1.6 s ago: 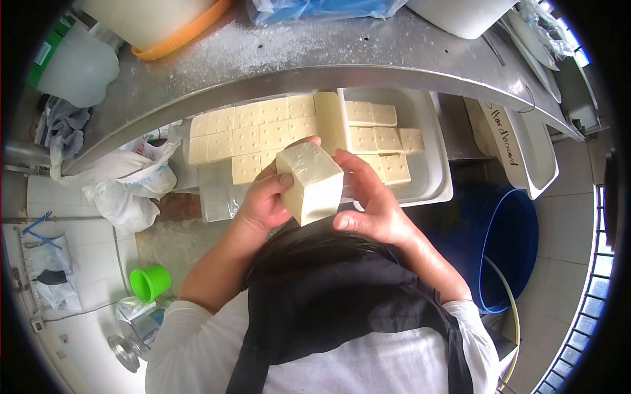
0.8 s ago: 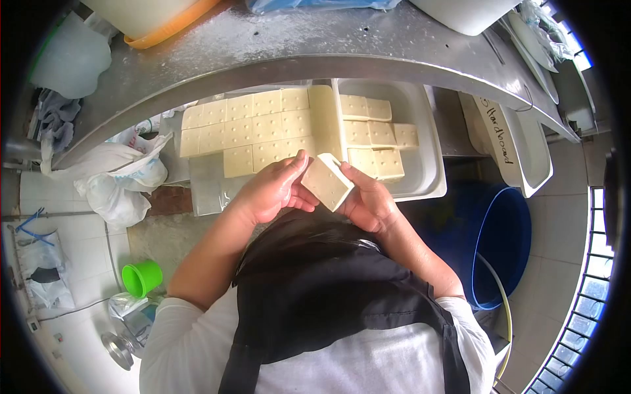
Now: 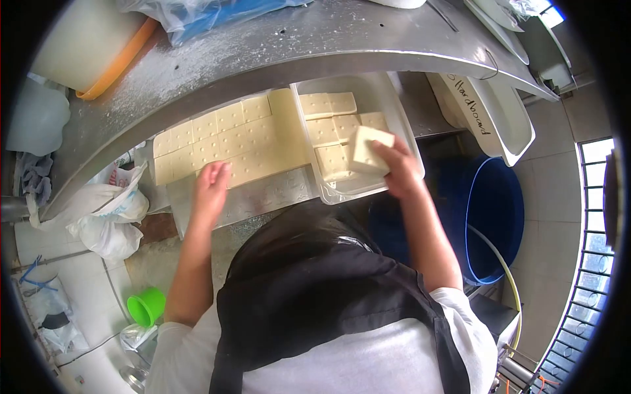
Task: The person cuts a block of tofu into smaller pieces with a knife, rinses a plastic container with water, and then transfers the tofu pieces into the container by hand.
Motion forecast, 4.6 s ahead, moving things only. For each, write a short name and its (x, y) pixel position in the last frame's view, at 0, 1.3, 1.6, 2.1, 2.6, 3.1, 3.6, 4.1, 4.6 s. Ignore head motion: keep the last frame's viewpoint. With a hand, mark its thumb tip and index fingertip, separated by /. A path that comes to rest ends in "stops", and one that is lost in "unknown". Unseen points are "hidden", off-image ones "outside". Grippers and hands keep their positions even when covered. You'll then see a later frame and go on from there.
tofu block: (371, 151) (384, 149) stops
tofu block: hidden (212, 181) (240, 175) (255, 181) (277, 174) (243, 121) (196, 95) hidden hidden
left hand: (225, 164)/(226, 163) (204, 175)/(207, 159) (236, 171)/(241, 142) (231, 153)/(263, 150) (236, 161)/(258, 161) (198, 200)/(206, 198) (196, 260)/(202, 258) (217, 183)/(206, 181) (247, 156)/(241, 162)
right hand: (373, 142)/(370, 132) (243, 175)/(246, 134) (258, 192)/(257, 137) (271, 172)/(280, 141) (293, 151)/(271, 157) (251, 101)/(251, 97) (200, 82)/(202, 78) (266, 132)/(266, 126) (330, 176)/(330, 165)

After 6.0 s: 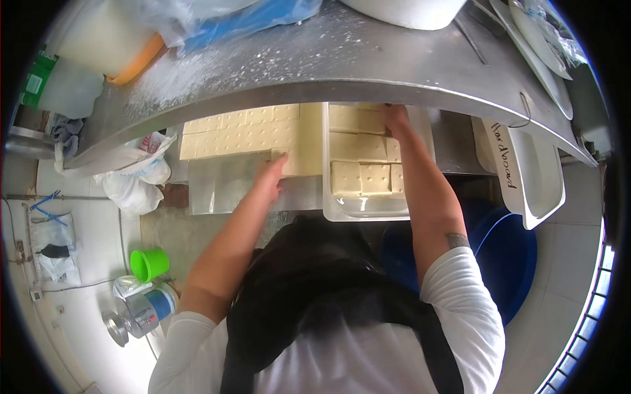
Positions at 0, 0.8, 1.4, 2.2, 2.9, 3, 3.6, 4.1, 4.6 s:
tofu block: (286, 163) (340, 149) (400, 121) (396, 127) stops
tofu block: (311, 162) (311, 162) (311, 162) (311, 162) (304, 167) (299, 168) (347, 153) hidden hidden
left hand: (290, 151)/(284, 159) (288, 169)/(295, 161) (225, 201)/(232, 203) (180, 158)/(173, 161) (192, 182)/(194, 189) (192, 182)/(194, 189) (220, 204)/(231, 206) (229, 210)/(235, 213) (175, 172)/(174, 178)
right hand: (381, 97)/(384, 99) (354, 138)/(343, 131) (403, 114)/(409, 109) (329, 183)/(329, 157) (291, 162)/(322, 151) (289, 163)/(320, 154) (358, 141)/(354, 132) (403, 82)/(412, 77) (334, 176)/(347, 164)

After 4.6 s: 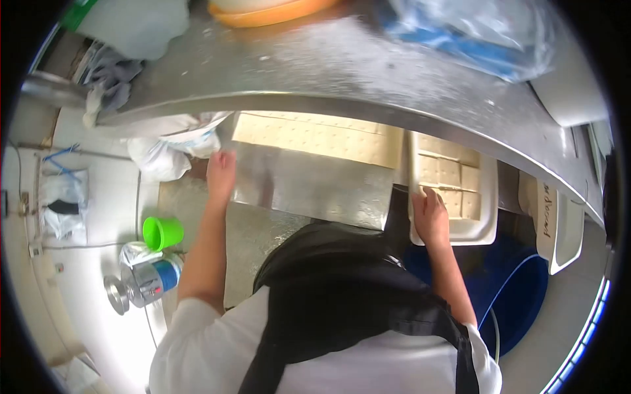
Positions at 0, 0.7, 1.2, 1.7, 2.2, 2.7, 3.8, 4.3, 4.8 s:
tofu block: (246, 129) (251, 129) (250, 132) (270, 160) (424, 142) (437, 148) (474, 210) hidden hidden
left hand: (234, 150)/(229, 156) (258, 113)/(254, 119) (254, 119)/(252, 120) (257, 148)/(271, 129) (297, 170)/(304, 162) (281, 180)/(286, 175) (453, 131)/(438, 132) (418, 195)/(422, 170) (296, 200)/(291, 186)
right hand: (415, 194)/(426, 184) (394, 209)/(405, 195) (393, 209)/(405, 195) (323, 185)/(338, 148) (440, 132)/(439, 122) (432, 118)/(436, 107) (485, 208)/(481, 194) (448, 111)/(446, 104) (430, 113)/(435, 102)

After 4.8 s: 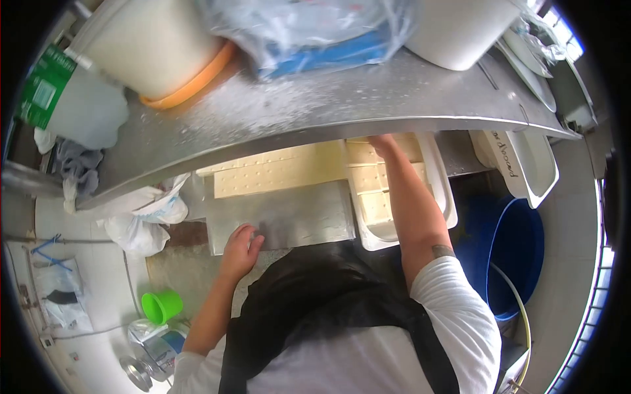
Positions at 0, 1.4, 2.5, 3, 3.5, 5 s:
tofu block: (226, 183) (226, 183) (230, 180) (219, 194) (278, 181) (362, 147)
left hand: (262, 237)/(254, 226) (262, 243)/(257, 235) (235, 172)/(223, 176) (218, 185)/(220, 182) (280, 188)/(276, 160) (254, 163)/(242, 170)
right hand: (357, 117)/(360, 106) (350, 143)/(354, 129) (341, 213)/(354, 185) (341, 204)/(350, 182) (286, 199)/(304, 156) (367, 144)/(375, 134)

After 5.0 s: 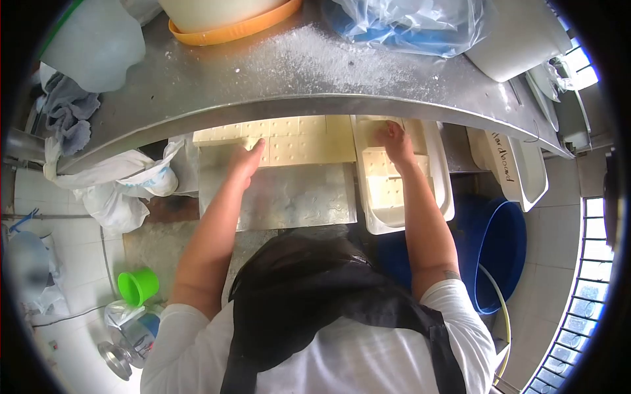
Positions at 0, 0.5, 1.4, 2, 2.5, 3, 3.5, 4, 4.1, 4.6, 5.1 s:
tofu block: (255, 152) (256, 159) (409, 144) (396, 134) stops
tofu block: (285, 150) (285, 150) (285, 150) (289, 150) (297, 160) (432, 136) (424, 136) stops
tofu block: (314, 148) (314, 148) (314, 148) (314, 148) (314, 148) (314, 148) (317, 152) (308, 168) (333, 171) (362, 185) (379, 163)
left hand: (262, 135)/(245, 143) (259, 149)/(252, 146) (283, 146)/(268, 148) (294, 138)/(284, 144) (290, 145)/(296, 141) (324, 141)/(299, 143) (327, 141)/(316, 138) (300, 151)/(307, 148) (319, 149)/(328, 147) (351, 186)/(345, 155) (267, 203)/(254, 183)
right hand: (379, 130)/(386, 122) (389, 131)/(397, 121) (417, 137)/(416, 128) (403, 133)/(406, 124) (334, 156)/(343, 133) (436, 129)/(439, 126) (421, 132)/(429, 123) (382, 151)/(393, 133) (349, 167)/(359, 146) (378, 170)/(359, 163) (382, 159)/(392, 150)

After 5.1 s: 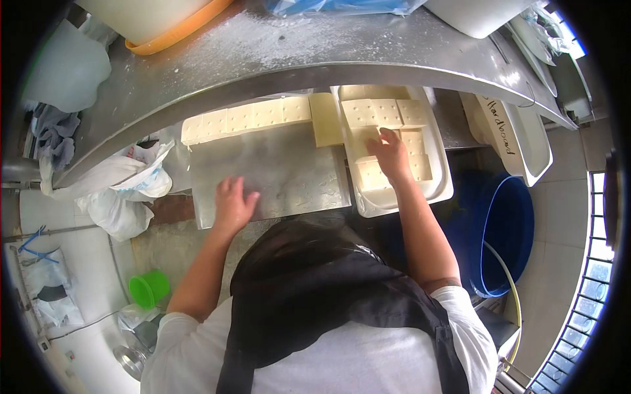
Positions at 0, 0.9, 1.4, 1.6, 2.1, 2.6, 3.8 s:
tofu block: (190, 131) (190, 131) (190, 131) (190, 131) (190, 131) (190, 131) (194, 171)
left hand: (255, 193)/(241, 174) (202, 203)/(200, 213) (222, 184)/(210, 173) (228, 187)/(216, 177) (231, 191)/(221, 184) (221, 184)/(213, 178) (200, 173)/(194, 155)
right hand: (368, 138)/(380, 128) (357, 143)/(376, 128) (353, 138)/(376, 135) (355, 135)/(378, 132) (367, 134)/(372, 133) (369, 138)/(375, 133) (335, 159)/(342, 138)

